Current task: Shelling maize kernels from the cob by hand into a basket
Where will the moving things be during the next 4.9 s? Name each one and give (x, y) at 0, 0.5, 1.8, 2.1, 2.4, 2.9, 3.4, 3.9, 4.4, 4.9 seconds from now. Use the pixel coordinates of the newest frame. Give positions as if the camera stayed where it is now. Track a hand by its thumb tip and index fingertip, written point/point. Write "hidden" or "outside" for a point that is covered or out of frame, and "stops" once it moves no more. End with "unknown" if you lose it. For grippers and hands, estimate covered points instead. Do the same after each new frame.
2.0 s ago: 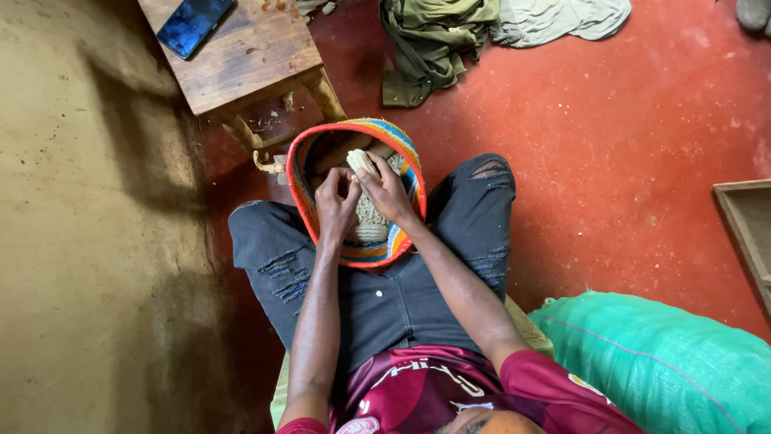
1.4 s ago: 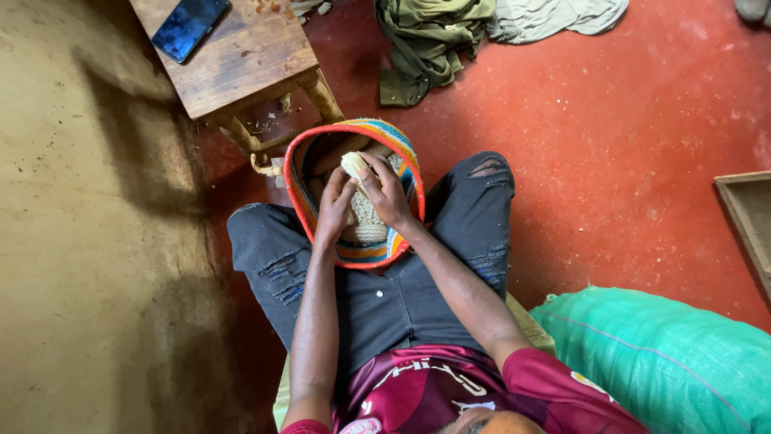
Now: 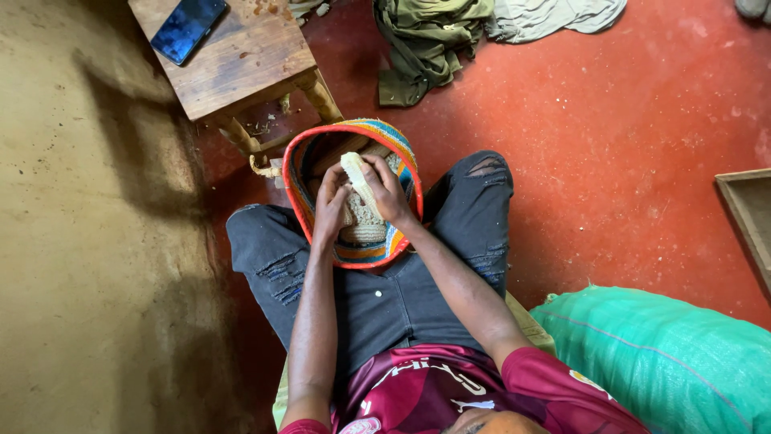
partly shelled white maize cob: (359, 178) (359, 188) (360, 177) (359, 179) (343, 183) (344, 177) (342, 180) (345, 183) (336, 187) (339, 191)
left hand: (349, 185)/(350, 162) (351, 176)/(350, 157) (358, 178)/(355, 156) (363, 181)/(363, 158) (347, 180)/(347, 166) (341, 181)/(343, 157) (331, 175)/(334, 156) (342, 174)/(342, 154) (330, 168)/(335, 159) (342, 176)/(342, 169)
right hand: (365, 162)/(358, 154) (354, 177)/(347, 161) (365, 163)/(358, 149) (365, 162)/(360, 153) (367, 161)/(358, 155) (364, 165)/(358, 162) stops

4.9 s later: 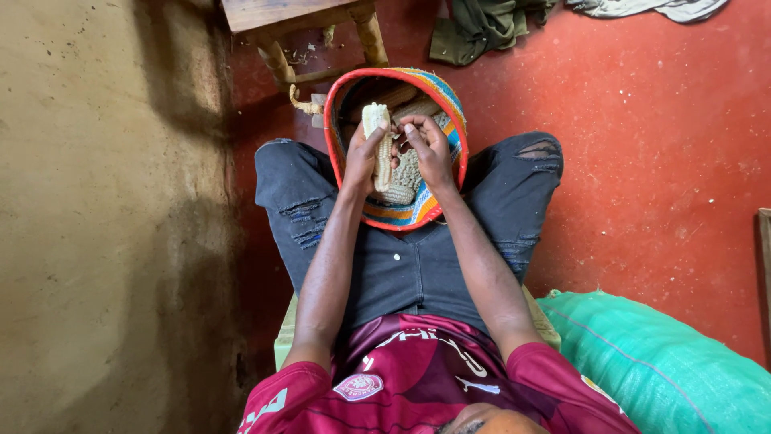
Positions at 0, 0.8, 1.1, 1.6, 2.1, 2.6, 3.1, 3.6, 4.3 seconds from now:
partly shelled white maize cob: (379, 143) (382, 137) (375, 138) (394, 141) (398, 142) (401, 144) (406, 147) (405, 144) (409, 149)
left hand: (387, 129)/(387, 120) (387, 137)/(385, 106) (384, 129)/(375, 106) (389, 122)/(394, 107) (387, 118)/(389, 104) (391, 124)/(397, 99) (395, 127)/(403, 105) stops
right hand: (409, 125)/(404, 120) (408, 127)/(403, 120) (394, 133)/(395, 126) (390, 143)/(391, 121) (395, 135)/(389, 123) (392, 142)/(392, 117) (392, 143)/(396, 126) stops

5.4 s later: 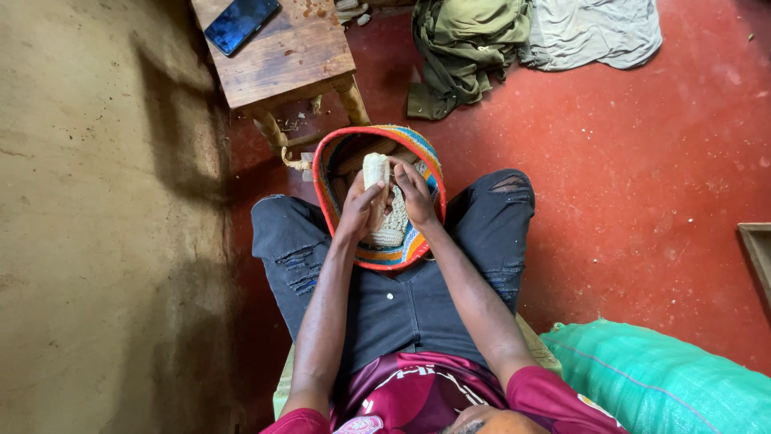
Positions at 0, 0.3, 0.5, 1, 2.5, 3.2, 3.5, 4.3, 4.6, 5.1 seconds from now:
left hand: (382, 184)/(381, 170) (374, 185)/(375, 165) (379, 187)/(376, 169) (375, 183)/(369, 165) (382, 180)/(374, 167) (379, 190)/(375, 168) (376, 176)/(371, 167) (378, 184)/(371, 156) (385, 182)/(371, 163) (371, 167)/(362, 156)
right hand: (399, 164)/(386, 152) (399, 163)/(386, 159) (397, 163)/(385, 160) (393, 167)/(386, 167) (396, 166)/(385, 175) (391, 170)/(378, 174) (387, 172)/(375, 180) (395, 169)/(384, 172) (390, 168)/(378, 178) (366, 183)/(363, 192)

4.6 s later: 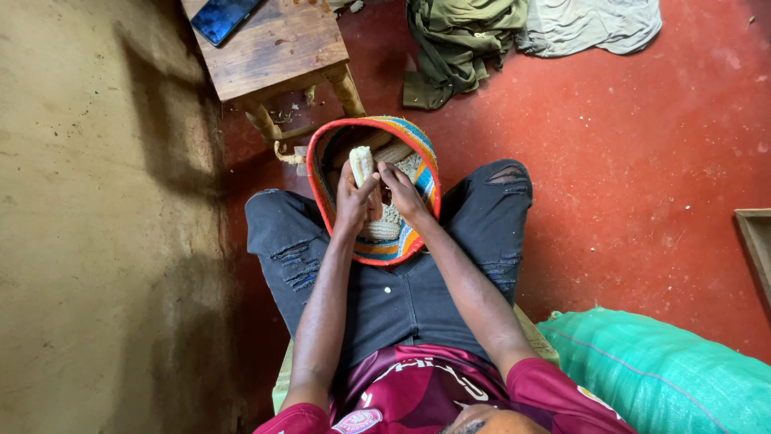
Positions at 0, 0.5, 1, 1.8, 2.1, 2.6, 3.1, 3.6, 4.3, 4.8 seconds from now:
partly shelled white maize cob: (365, 180) (355, 176) (368, 176) (383, 177) (376, 177) (378, 179) (375, 178) (376, 177) (382, 174) (384, 172)
left hand: (378, 174)/(364, 155) (363, 159)/(354, 148) (361, 164)/(358, 149) (368, 170)/(370, 152) (363, 169)/(367, 152) (367, 170)/(371, 155) (362, 169)/(367, 156) (361, 167)/(368, 157) (368, 167)/(373, 154) (384, 176)/(382, 152)
right hand: (383, 160)/(371, 170) (358, 175)/(355, 185) (367, 178)/(362, 164) (373, 183)/(374, 174) (370, 185)/(367, 169) (375, 184)/(370, 168) (372, 187)/(368, 166) (371, 184)/(368, 167) (375, 179)/(373, 164) (387, 169)/(381, 170)

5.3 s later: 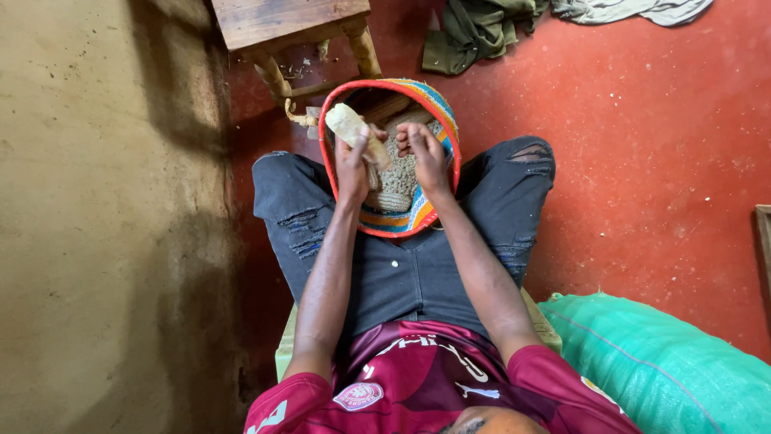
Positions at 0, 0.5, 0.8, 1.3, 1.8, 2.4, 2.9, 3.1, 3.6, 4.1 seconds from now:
partly shelled white maize cob: (357, 135) (371, 140) (380, 136) (388, 141) (386, 146) (379, 145) (381, 146) (370, 145) (374, 144) (382, 148)
left hand: (365, 131)/(359, 118) (388, 144)/(379, 127) (385, 145)/(382, 113) (389, 146)/(393, 122) (398, 148)/(392, 131) (397, 150)/(388, 129) (395, 154)/(389, 121) (390, 146)/(378, 122) (380, 145)/(371, 116) (379, 138)/(382, 121)
right hand: (412, 126)/(400, 126) (412, 127)/(403, 127) (406, 129)/(397, 127) (408, 128)/(400, 134) (404, 130)/(398, 135) (400, 130)/(393, 137) (404, 135)/(395, 139) (395, 136)/(386, 142) (385, 145)/(379, 145) (399, 145)/(384, 146)

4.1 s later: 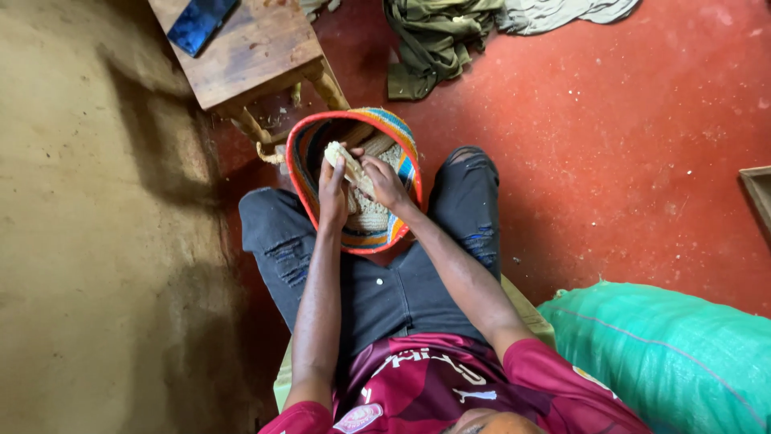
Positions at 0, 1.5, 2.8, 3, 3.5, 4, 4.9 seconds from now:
partly shelled white maize cob: (348, 168) (362, 171) (347, 174) (353, 165) (341, 168) (334, 164) (331, 165)
left hand: (341, 159)/(344, 143) (351, 159)/(354, 150) (362, 166)/(346, 148) (371, 173)/(354, 157) (351, 175)/(345, 159) (344, 162)/(341, 157) (347, 167)/(327, 153)
right hand: (363, 163)/(351, 166) (358, 170)/(355, 166) (369, 166)/(358, 172) (377, 162)/(370, 160) (371, 163)/(366, 156) (368, 162)/(364, 161) (361, 168)/(355, 171)

